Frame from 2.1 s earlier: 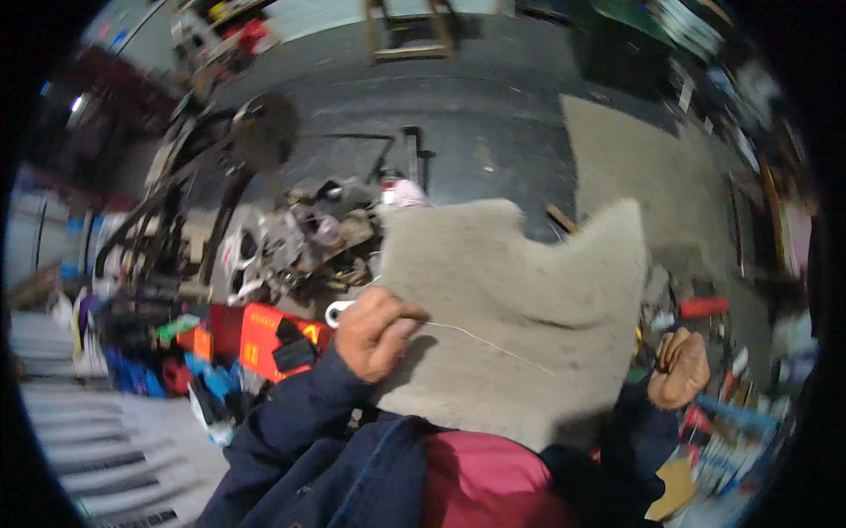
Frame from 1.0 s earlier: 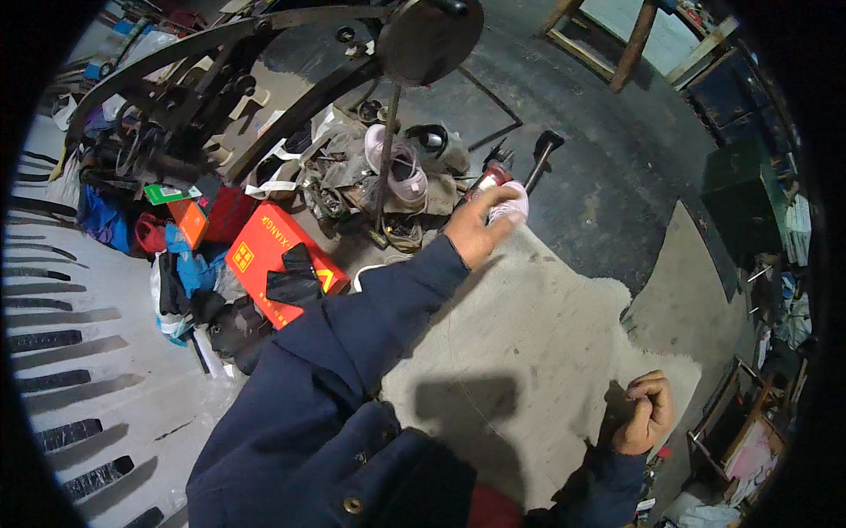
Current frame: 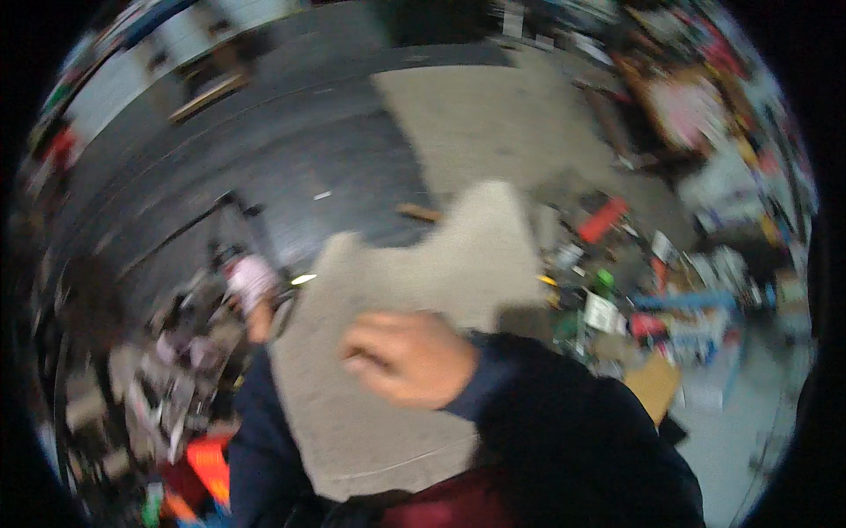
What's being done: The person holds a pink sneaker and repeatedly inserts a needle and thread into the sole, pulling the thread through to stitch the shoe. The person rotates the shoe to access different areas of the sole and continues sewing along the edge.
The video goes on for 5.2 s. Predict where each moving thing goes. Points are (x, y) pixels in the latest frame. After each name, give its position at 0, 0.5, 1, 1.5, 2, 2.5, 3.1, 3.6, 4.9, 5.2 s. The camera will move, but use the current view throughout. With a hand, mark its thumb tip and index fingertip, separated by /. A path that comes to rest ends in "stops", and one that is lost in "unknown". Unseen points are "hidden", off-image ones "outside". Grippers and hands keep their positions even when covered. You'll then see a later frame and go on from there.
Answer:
pink sneaker: (251, 280) (174, 277) (343, 326) (342, 386) (414, 390) (414, 361) (341, 397) (375, 392) (365, 384) (376, 382)
left hand: (259, 287)/(264, 287) (146, 293)/(167, 284) (310, 413)/(279, 361) (274, 429)/(308, 488) (440, 474)/(412, 412) (451, 416)/(424, 350) (372, 432)/(333, 391) (421, 459)/(371, 402) (407, 438)/(366, 402) (415, 443)/(394, 421)
right hand: (361, 367)/(361, 355) (354, 364)/(349, 329) (442, 425)/(404, 307) (386, 460)/(383, 349) (451, 406)/(384, 348) (449, 363)/(395, 320) (498, 368)/(497, 290) (469, 340)/(469, 337) (482, 390)/(481, 382) (533, 357)/(534, 343)

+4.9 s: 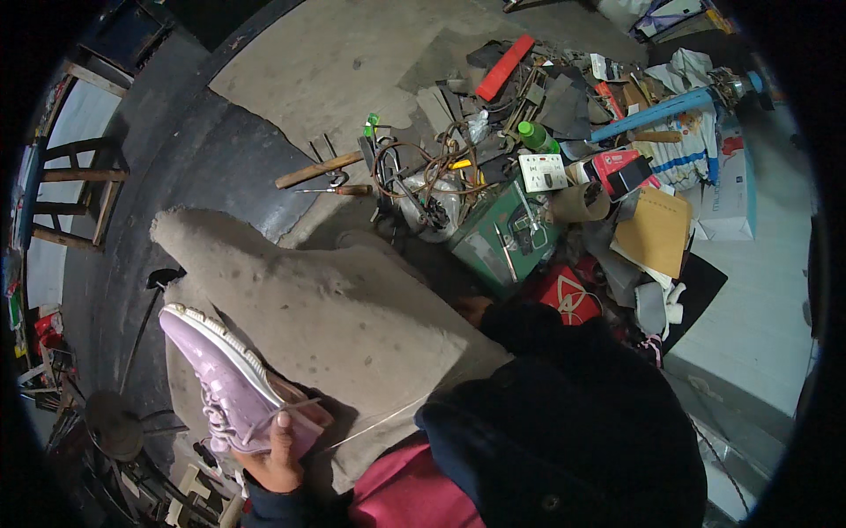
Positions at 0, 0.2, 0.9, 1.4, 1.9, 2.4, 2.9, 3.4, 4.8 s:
pink sneaker: (238, 383) (226, 382) (251, 341) (260, 326) (268, 313) (258, 333) (256, 349) (290, 196) (219, 384)
left hand: (282, 419)/(251, 397) (277, 425)/(259, 409) (288, 432)/(269, 409) (292, 400)/(266, 364) (292, 396)/(264, 364) (266, 401)/(244, 382) (284, 411)/(275, 388) (253, 453)/(258, 443) (286, 451)/(271, 438)
right hand: (447, 314)/(446, 304) (446, 268)/(443, 251) (295, 307)/(270, 259) (305, 327)/(279, 249) (324, 289)/(298, 234) (303, 326)/(293, 263) (302, 390)/(281, 267) (308, 190)/(272, 177) (232, 429)/(211, 316)

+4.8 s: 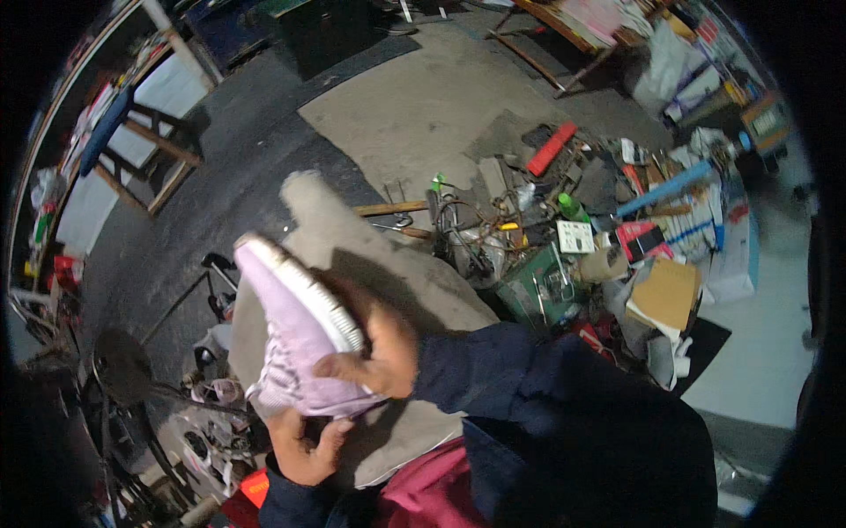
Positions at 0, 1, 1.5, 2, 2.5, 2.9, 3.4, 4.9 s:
pink sneaker: (304, 337) (255, 409) (260, 403) (263, 408) (246, 422) (252, 408) (297, 353) (467, 209)
left hand: (342, 419)/(323, 411) (218, 473)/(184, 446) (300, 452)/(262, 412) (288, 446)/(259, 416) (285, 457)/(273, 438) (282, 439)/(271, 421) (345, 415)/(341, 408) (405, 395)/(412, 358)
right hand: (317, 369)/(326, 271) (310, 445)/(283, 332) (371, 331)/(361, 286) (445, 354)/(441, 351) (479, 371)/(477, 371) (506, 369)/(507, 361) (518, 374)/(523, 368) (489, 169)/(499, 162)

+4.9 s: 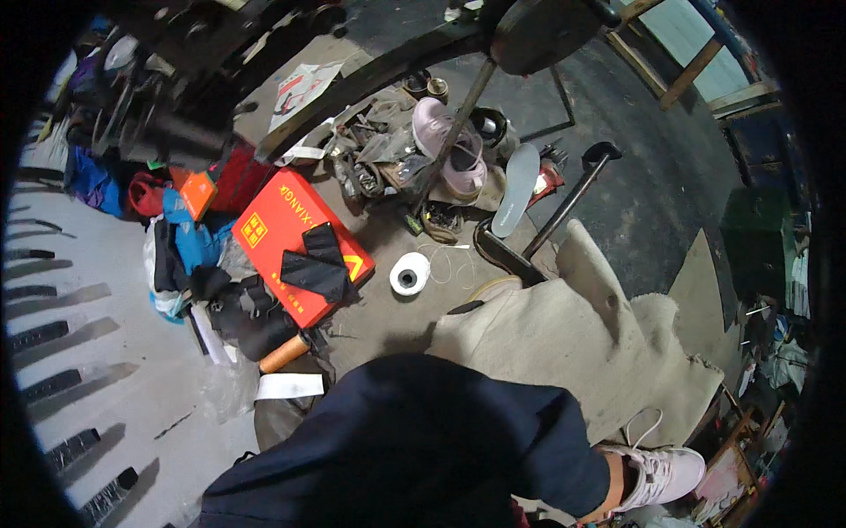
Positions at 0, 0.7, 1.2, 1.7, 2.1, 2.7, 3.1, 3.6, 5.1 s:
pink sneaker: (654, 477) (649, 474) (632, 458) (629, 465) (626, 471) (627, 469) (627, 467) (629, 464) (635, 462)
pink sneaker: (448, 145) (448, 145) (448, 142) (514, 149) (623, 210) (599, 203) stops
small grey-brown rag: hidden hidden hidden hidden (481, 183) (481, 183) (486, 178) (573, 280) (252, 219)
left hand: (601, 527)/(614, 514) (582, 511)/(591, 494) (484, 201)/(465, 165) (524, 205)/(517, 185) (588, 252)/(594, 240) (569, 229)/(579, 207) (462, 196)/(478, 168) (532, 283)/(544, 258) (397, 210)/(394, 194)
right hand: (656, 453)/(654, 449) (710, 465)/(700, 428) (709, 469)/(698, 420) (704, 472)/(693, 426) (698, 479)/(693, 431) (672, 480)/(671, 455) (687, 450)/(675, 441) (690, 439)/(679, 439) (707, 468)/(700, 426)

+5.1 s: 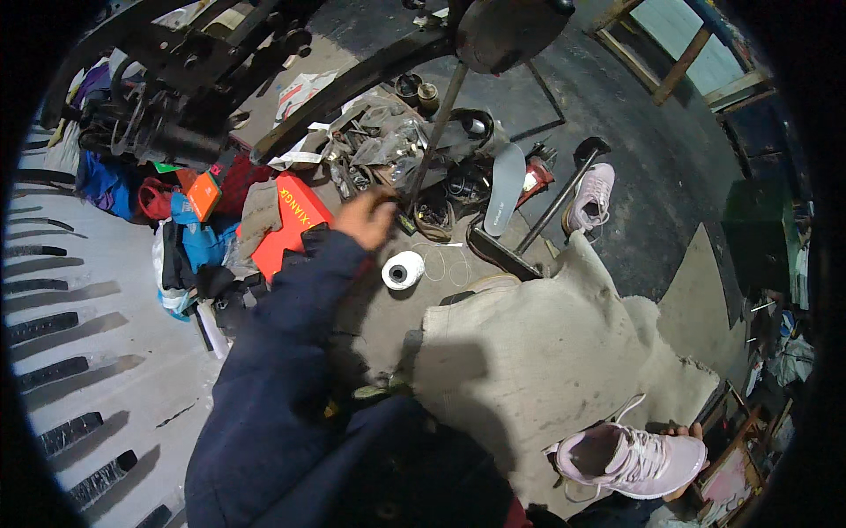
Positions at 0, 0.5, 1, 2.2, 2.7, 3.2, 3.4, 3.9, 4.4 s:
grey insole: (505, 189) (507, 173) (539, 183) (459, 151) stops
white thread spool: (402, 271) (402, 271) (402, 271) (402, 271) (399, 270) (403, 268) (391, 254) (376, 251) (376, 251)
left hand: (388, 209)/(385, 194) (518, 206)/(499, 186) (535, 216)/(530, 205) (505, 288)/(504, 271) (413, 306)/(411, 275) (401, 284)/(407, 256) (387, 270)/(392, 241) (489, 341)/(496, 307) (546, 498)/(569, 479)
right hand: (707, 466)/(699, 422) (696, 474)/(692, 441) (687, 448)/(680, 439) (692, 444)/(683, 433) (696, 440)/(689, 429) (693, 441)/(688, 430) (696, 438)/(692, 427) (701, 446)/(701, 423) (658, 474)/(666, 454)

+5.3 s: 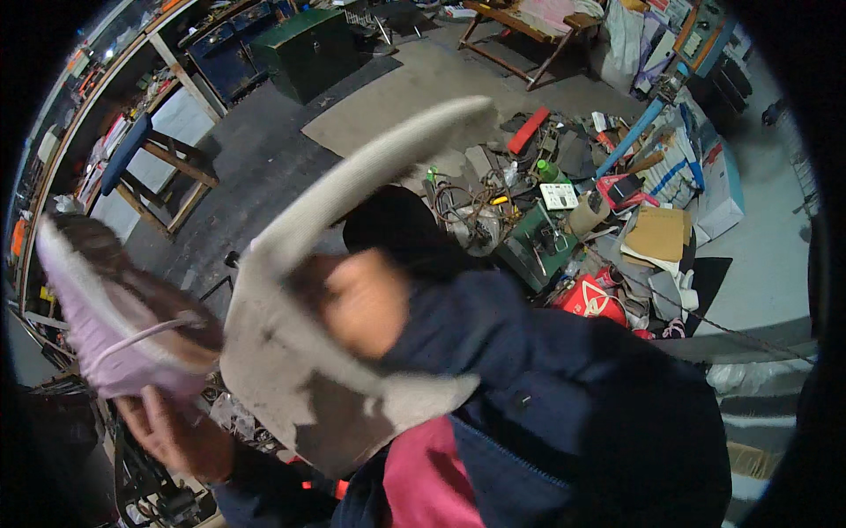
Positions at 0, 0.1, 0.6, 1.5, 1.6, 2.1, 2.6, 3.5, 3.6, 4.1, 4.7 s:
pink sneaker: (122, 314) (100, 298) (264, 304) (263, 312) (262, 312) (262, 315) (262, 311) (257, 305) (258, 304) (257, 303) (250, 300)
large beige cloth: (317, 304) (257, 364) (310, 374) stops
black-handled scissors: hidden hidden hidden (440, 247) (440, 247) (442, 256) (447, 281) hidden hidden hidden hidden
left hand: (167, 393)/(140, 375) (135, 408)/(98, 390) (254, 325)/(240, 320) (245, 328)/(233, 322) (245, 327)/(234, 319) (246, 330)/(236, 318) (247, 328)/(234, 317) (246, 319)/(237, 311) (248, 315)/(239, 305) (243, 307)/(239, 294) (241, 307)/(237, 299)
right hand: (328, 309)/(307, 293) (251, 417)/(231, 405) (396, 201)/(383, 204) (444, 308)/(447, 300) (444, 291)/(449, 285) (446, 275)/(457, 274) (445, 300)/(453, 303) (482, 339)/(483, 333) (497, 350)/(497, 345) (496, 349)/(497, 342) (496, 329)/(498, 317)

